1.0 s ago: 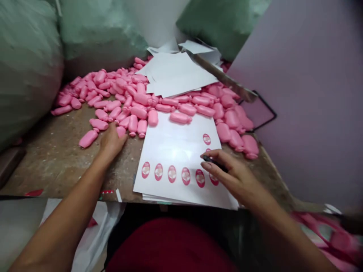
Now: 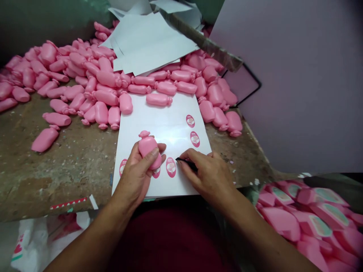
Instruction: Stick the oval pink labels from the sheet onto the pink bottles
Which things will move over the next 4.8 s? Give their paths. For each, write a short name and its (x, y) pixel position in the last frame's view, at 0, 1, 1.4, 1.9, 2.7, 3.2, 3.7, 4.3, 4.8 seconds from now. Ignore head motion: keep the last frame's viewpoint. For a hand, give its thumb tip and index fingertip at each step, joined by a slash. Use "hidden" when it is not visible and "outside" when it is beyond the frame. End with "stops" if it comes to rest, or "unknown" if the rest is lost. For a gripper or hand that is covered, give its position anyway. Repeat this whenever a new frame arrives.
black pen-shaped tool: (187, 162) (186, 161) (183, 160) (186, 162) (186, 163) (195, 165) (193, 170) stops
pink plastic bottle: (149, 150) (148, 150) (150, 150) (151, 151) (149, 151) (164, 169) (164, 174) stops
oval pink label: (171, 167) (171, 167) (171, 167) (171, 167) (171, 167) (170, 177) (167, 180) stops
left hand: (159, 147)/(153, 139) (157, 146)/(153, 140) (157, 146)/(153, 140) (157, 146)/(153, 138) (156, 146)/(152, 139) (161, 147)/(173, 149) (148, 147)/(175, 153) (150, 148)/(173, 152) (158, 155)/(174, 155)
right hand: (181, 160)/(181, 162) (181, 159)/(180, 161) (177, 159)/(176, 160) (181, 160)/(180, 161) (176, 161)/(184, 167) (177, 167)/(178, 169) (176, 170)/(178, 178) stops

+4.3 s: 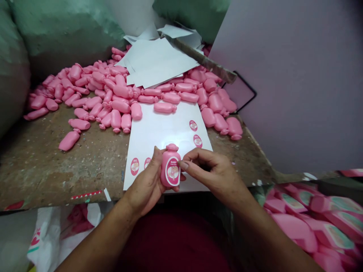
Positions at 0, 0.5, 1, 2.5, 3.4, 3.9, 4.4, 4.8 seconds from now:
black pen-shaped tool: (196, 162) (197, 163) (198, 158) (191, 154) (176, 160) (176, 160) (178, 161) (185, 161)
pink plastic bottle: (69, 141) (69, 141) (69, 141) (64, 143) (149, 148) (147, 148) (145, 148) (157, 166)
left hand: (159, 143)/(178, 150) (166, 148)/(179, 151) (185, 175)/(178, 151) (62, 147)/(64, 144) (156, 145)/(152, 141) (153, 143)/(146, 136) (151, 142)/(145, 136) (149, 146)/(164, 150)
right hand: (180, 162)/(182, 170) (179, 163)/(183, 171) (187, 156)/(187, 158) (175, 155)/(178, 158) (171, 158)/(171, 161) (171, 159)/(172, 160) (166, 158)/(176, 164) (169, 161)/(172, 167)

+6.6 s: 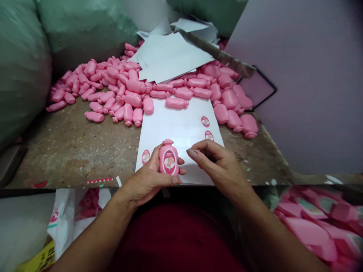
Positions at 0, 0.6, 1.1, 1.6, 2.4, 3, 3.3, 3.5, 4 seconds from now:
black pen-shaped tool: (202, 153) (198, 152) (187, 151) (188, 149) (183, 156) (182, 155) (184, 157) (182, 158) (194, 151)
pink plastic bottle: (168, 159) (116, 190) hidden hidden hidden hidden hidden hidden hidden
pink plastic bottle: (95, 116) (95, 116) (99, 118) (104, 120) (157, 135) (157, 135) (155, 138) (156, 138) (170, 153)
oval pink label: (169, 162) (112, 198) hidden hidden hidden hidden hidden hidden hidden
oval pink label: (159, 159) (159, 159) (159, 159) (159, 159) (159, 159) (159, 159) (159, 159) (169, 161) (172, 157)
left hand: (184, 181)/(173, 145) (122, 201)/(130, 182) unknown
right hand: (187, 152)/(189, 156) (182, 153)/(188, 150) (178, 151)/(177, 152) (180, 149)/(179, 151) (177, 153)/(178, 156) (176, 153)/(177, 156) (177, 155)/(180, 157) (174, 156)/(182, 160) (174, 150)/(184, 158)

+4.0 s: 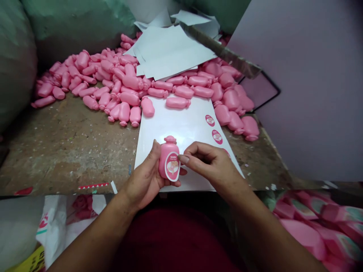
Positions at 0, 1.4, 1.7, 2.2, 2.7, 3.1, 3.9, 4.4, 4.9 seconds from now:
black pen-shaped tool: (197, 158) (198, 157) (203, 151) (194, 158) (200, 147) (183, 153) (177, 163) stops
pink plastic bottle: (169, 159) (171, 158) (171, 158) (175, 168) hidden hidden hidden hidden hidden
pink plastic bottle: (124, 113) (124, 113) (124, 113) (124, 113) (124, 113) (124, 114) (153, 141) stops
left hand: (163, 139)/(177, 144) (174, 152)/(179, 148) (182, 157)/(180, 148) (193, 193)/(183, 152) unknown
right hand: (175, 157)/(185, 165) (177, 154)/(187, 162) (185, 148)/(193, 156) (172, 165)/(185, 153) (182, 148)/(190, 148) (173, 152)/(175, 155) (171, 160)/(172, 163) stops

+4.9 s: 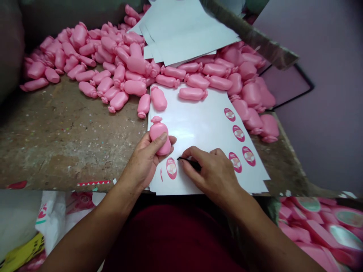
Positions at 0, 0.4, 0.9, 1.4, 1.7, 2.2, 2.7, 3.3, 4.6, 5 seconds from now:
black pen-shaped tool: (189, 162) (201, 162) (216, 166) (215, 164) (214, 163) (225, 155) (214, 155) (202, 150) (267, 171) (233, 165)
pink plastic bottle: (160, 137) (158, 138) (182, 166) (185, 169) (184, 167) (186, 169) (182, 179) hidden hidden hidden
pink plastic bottle: (143, 106) (143, 106) (143, 106) (143, 106) (143, 106) (143, 106) (143, 106) (143, 106) (165, 143) (220, 187)
oval pink label: (171, 168) (173, 165) (185, 173) (184, 171) (183, 170) (186, 171) (183, 178) hidden hidden hidden
white label backing sheet: (199, 137) (204, 135) (206, 140) stops
left hand: (167, 133)/(165, 133) (162, 129)/(163, 130) (177, 142)/(189, 146) (176, 140)/(194, 150) (177, 142)/(193, 150) (203, 189)/(193, 156) (189, 198)/(190, 165) (100, 148)/(107, 134) (166, 135)/(169, 132) (204, 184)/(217, 178)
right hand: (183, 159)/(183, 161) (178, 160)/(191, 167) (189, 164)/(203, 172) (189, 162)/(200, 170) (190, 160)/(201, 169) (206, 150)/(215, 160) (193, 156)/(207, 155) (193, 147)/(192, 151) (248, 170)/(240, 162) (226, 163)/(218, 161)

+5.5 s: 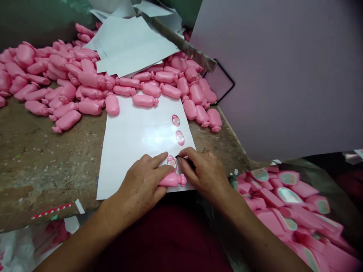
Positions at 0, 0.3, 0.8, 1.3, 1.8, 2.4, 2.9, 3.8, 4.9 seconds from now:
black pen-shaped tool: (186, 159) (186, 160) (186, 158) (184, 157) (186, 160) (213, 162) (189, 171) (186, 177) (171, 173)
pink plastic bottle: (171, 180) (172, 181) (169, 180) (170, 179) (144, 152) (143, 152) (140, 176) (137, 179) (146, 178)
oval pink label: (171, 162) (171, 162) (171, 162) (171, 162) (172, 164) (197, 173) (169, 188) (165, 188) (150, 185)
left hand: (158, 182)/(173, 171) (158, 183)/(173, 172) (159, 182)/(173, 169) (160, 181)/(173, 168) (160, 152)/(154, 145) (160, 153)/(151, 145) (157, 173)/(149, 160) (163, 188)/(147, 163) (126, 155)/(153, 156)
right hand: (181, 158)/(178, 159) (179, 157)/(177, 159) (182, 156)/(180, 157) (178, 155)/(176, 156) (179, 161)/(172, 154) (192, 165)/(194, 164) (175, 177)/(177, 162) (168, 183)/(175, 186) (148, 185)/(155, 184)

